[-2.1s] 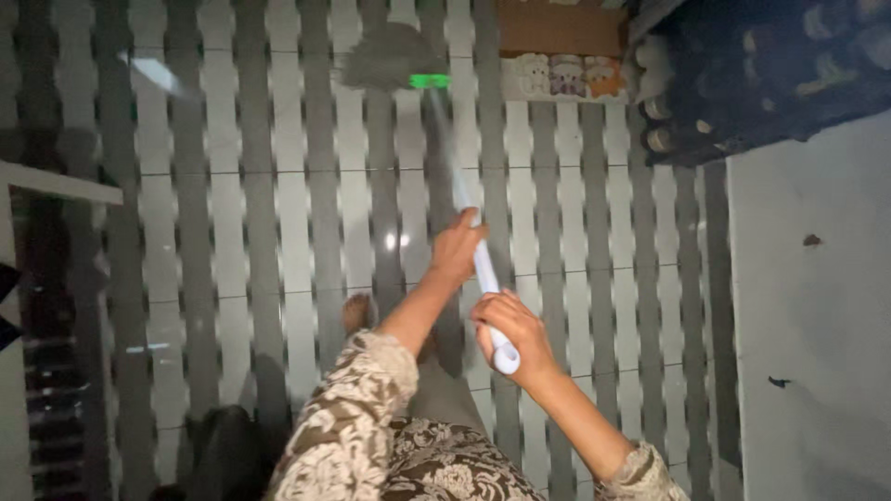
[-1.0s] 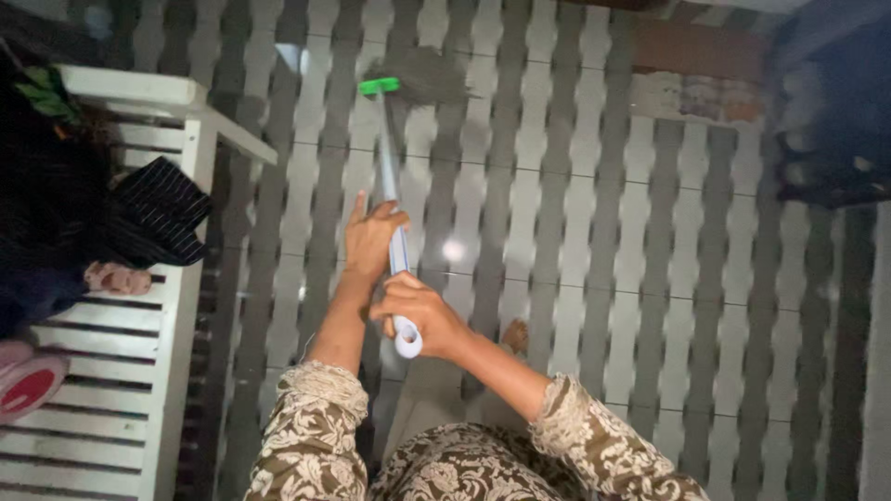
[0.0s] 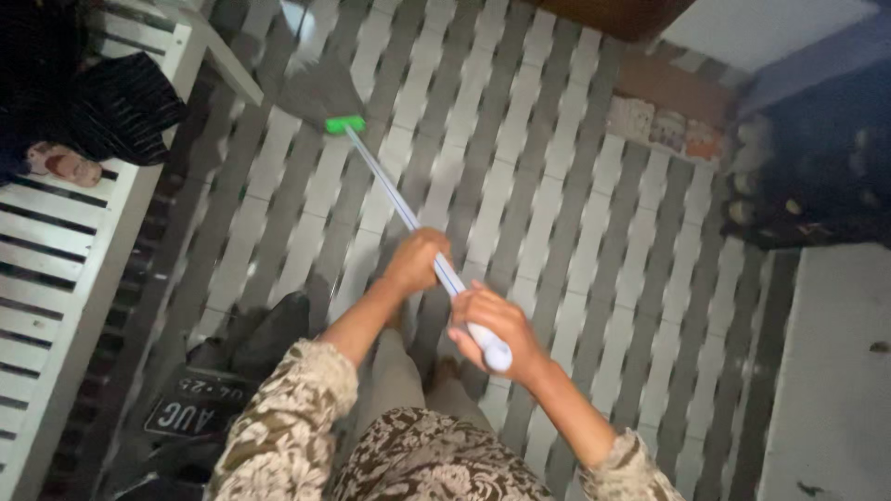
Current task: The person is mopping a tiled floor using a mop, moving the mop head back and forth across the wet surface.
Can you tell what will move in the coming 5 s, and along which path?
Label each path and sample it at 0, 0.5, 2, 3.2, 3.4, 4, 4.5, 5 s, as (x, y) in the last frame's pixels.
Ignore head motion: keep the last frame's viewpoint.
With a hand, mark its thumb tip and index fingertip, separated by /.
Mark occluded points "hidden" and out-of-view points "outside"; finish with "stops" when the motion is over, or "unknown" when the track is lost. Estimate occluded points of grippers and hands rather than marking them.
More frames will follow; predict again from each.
string mop with white handle and green clamp: (400, 205) (367, 134) (447, 235) (459, 142) (474, 228) (532, 239) (546, 131) (637, 179)
left hand: (449, 267)/(441, 263) (397, 211)/(393, 208) (470, 284)/(464, 283) (445, 199)/(460, 194) (473, 284)/(473, 279) (539, 292)/(534, 291) (512, 198)/(537, 175) (621, 242)/(638, 233)
right hand: (454, 330)/(457, 319) (371, 258)/(382, 259) (464, 351)/(467, 357) (445, 239)/(446, 232) (479, 345)/(480, 345) (557, 356)/(553, 359) (534, 221)/(540, 218) (666, 295)/(669, 283)

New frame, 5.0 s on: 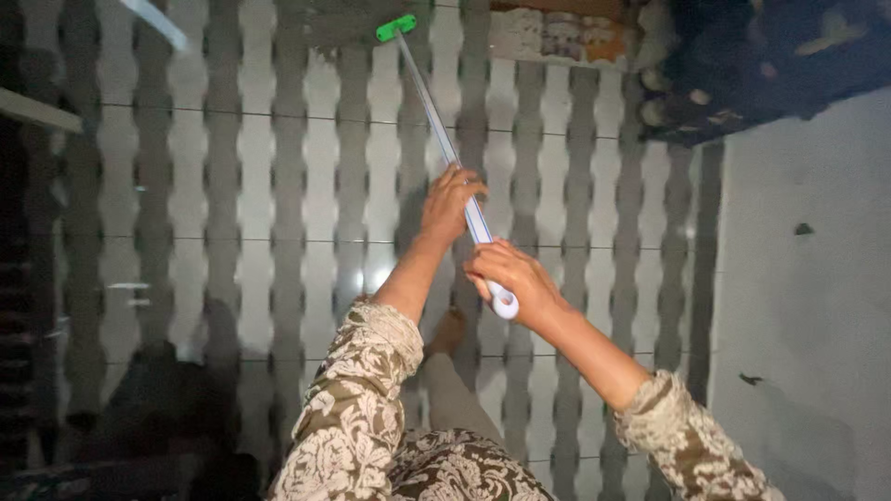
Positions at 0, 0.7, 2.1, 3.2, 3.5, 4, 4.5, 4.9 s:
string mop with white handle and green clamp: (443, 139) (416, 214) (567, 275) (671, 323) (679, 386) (692, 273) (694, 274) (661, 351)
left hand: (472, 206)/(485, 192) (436, 275)/(432, 277) (589, 322)/(588, 321) (637, 361)/(645, 351) (654, 434)/(644, 426) (657, 324)/(654, 318) (658, 311)/(669, 307) (638, 397)/(630, 394)
right hand: (476, 281)/(470, 270) (411, 369)/(402, 361) (637, 434)/(638, 432) (662, 430)/(667, 428) outside (672, 369)/(678, 369) (684, 371)/(689, 371) (651, 475)/(655, 477)

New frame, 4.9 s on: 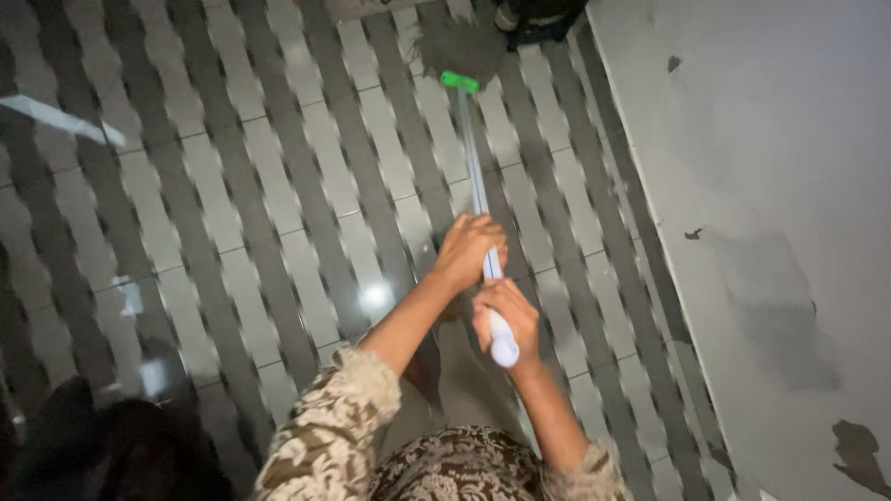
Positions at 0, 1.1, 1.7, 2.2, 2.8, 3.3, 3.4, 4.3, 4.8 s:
string mop with white handle and green clamp: (476, 184) (465, 111) (428, 183) (416, 73) (384, 195) (289, 217) (283, 186) (244, 0) (237, 156)
left hand: (503, 253)/(494, 252) (491, 183)/(485, 181) (478, 246)/(470, 246) (454, 140)/(452, 133) (432, 258)/(427, 259) (362, 268)/(357, 273) (357, 246)/(354, 250) (296, 82)/(296, 63) (308, 216)/(302, 211)
right hand: (480, 299)/(480, 297) (474, 218)/(474, 214) (468, 305)/(468, 301) (444, 168)/(445, 163) (399, 325)/(406, 327) (332, 346)/(333, 347) (334, 313)/(333, 312) (262, 87)/(260, 81) (235, 294)/(248, 281)

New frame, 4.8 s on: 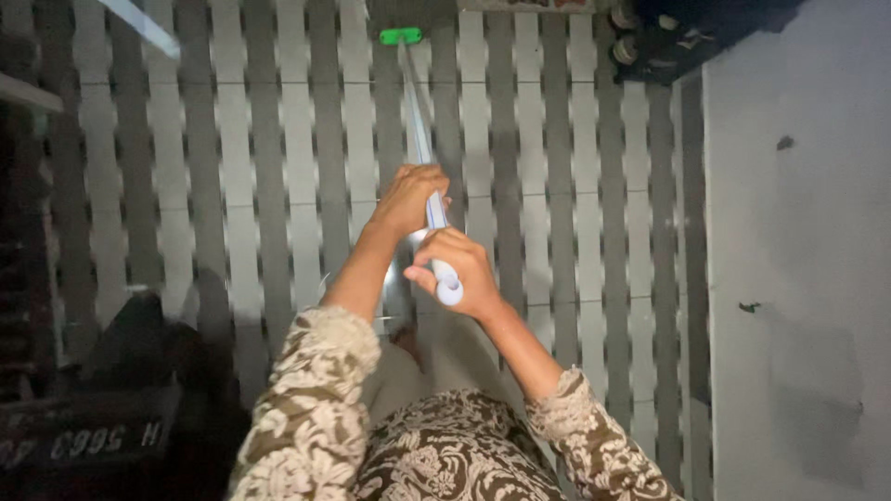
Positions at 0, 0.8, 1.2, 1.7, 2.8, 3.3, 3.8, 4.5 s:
string mop with white handle and green clamp: (420, 139) (360, 157) (315, 61) (78, 71) (397, 189) (428, 211) (179, 216) (28, 167)
left hand: (442, 206)/(439, 200) (412, 230)/(404, 226) (375, 138)/(369, 135) (169, 138)/(159, 136) (446, 245)/(452, 235) (462, 258)/(459, 256) (271, 244)/(264, 251) (163, 196)/(156, 205)
right hand: (409, 272)/(424, 263) (384, 288)/(398, 293) (336, 171)/(345, 176) (80, 179)/(92, 177) (421, 326)/(427, 325) (414, 335)/(423, 343) (215, 344)/(222, 342) (86, 274)/(89, 265)

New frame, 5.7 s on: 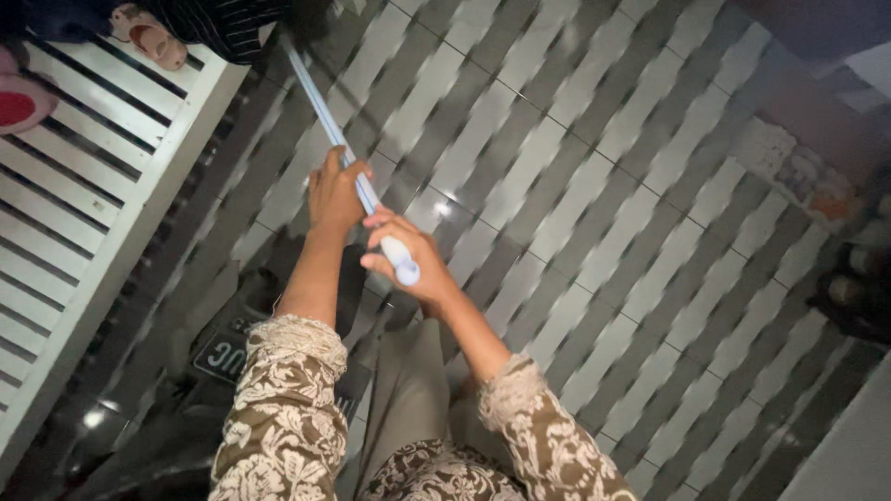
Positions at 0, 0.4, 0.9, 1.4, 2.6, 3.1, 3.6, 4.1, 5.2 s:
string mop with white handle and green clamp: (334, 132) (409, 252) (505, 323) (478, 126) (515, 293) (563, 159) (547, 364) (611, 326) (714, 491)
left hand: (361, 194)/(366, 175) (458, 285)/(453, 277) (536, 346)/(524, 349) (461, 185)/(485, 168) (509, 335)/(502, 330) (533, 232)/(556, 206) (530, 401)/(533, 396) (573, 372)/(572, 366) outside
right hand: (364, 264)/(374, 247) (480, 396)/(491, 393) outside (458, 235)/(472, 224) (480, 442)/(486, 451) (533, 244)/(546, 237) outside (561, 459)/(569, 464) outside

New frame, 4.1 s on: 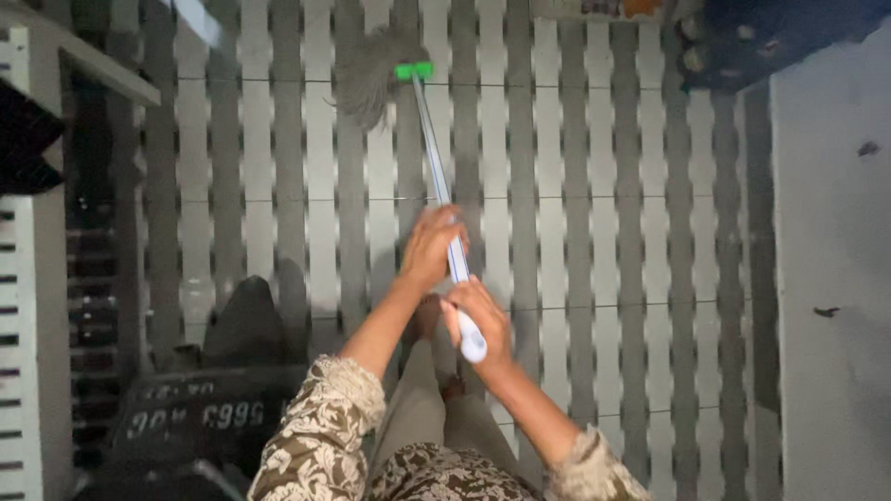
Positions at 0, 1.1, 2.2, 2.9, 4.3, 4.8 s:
string mop with white handle and green clamp: (439, 178) (606, 252) (786, 196) outside (719, 325) outside
left hand: (463, 246)/(460, 241) (625, 307)/(622, 301) (764, 259)/(774, 254) (861, 308)/(858, 305) (715, 356)/(711, 359) (869, 415)/(868, 412)
right hand: (448, 302)/(452, 300) (656, 380)/(662, 373) (859, 320)/(872, 313) outside (792, 461)/(796, 458) outside

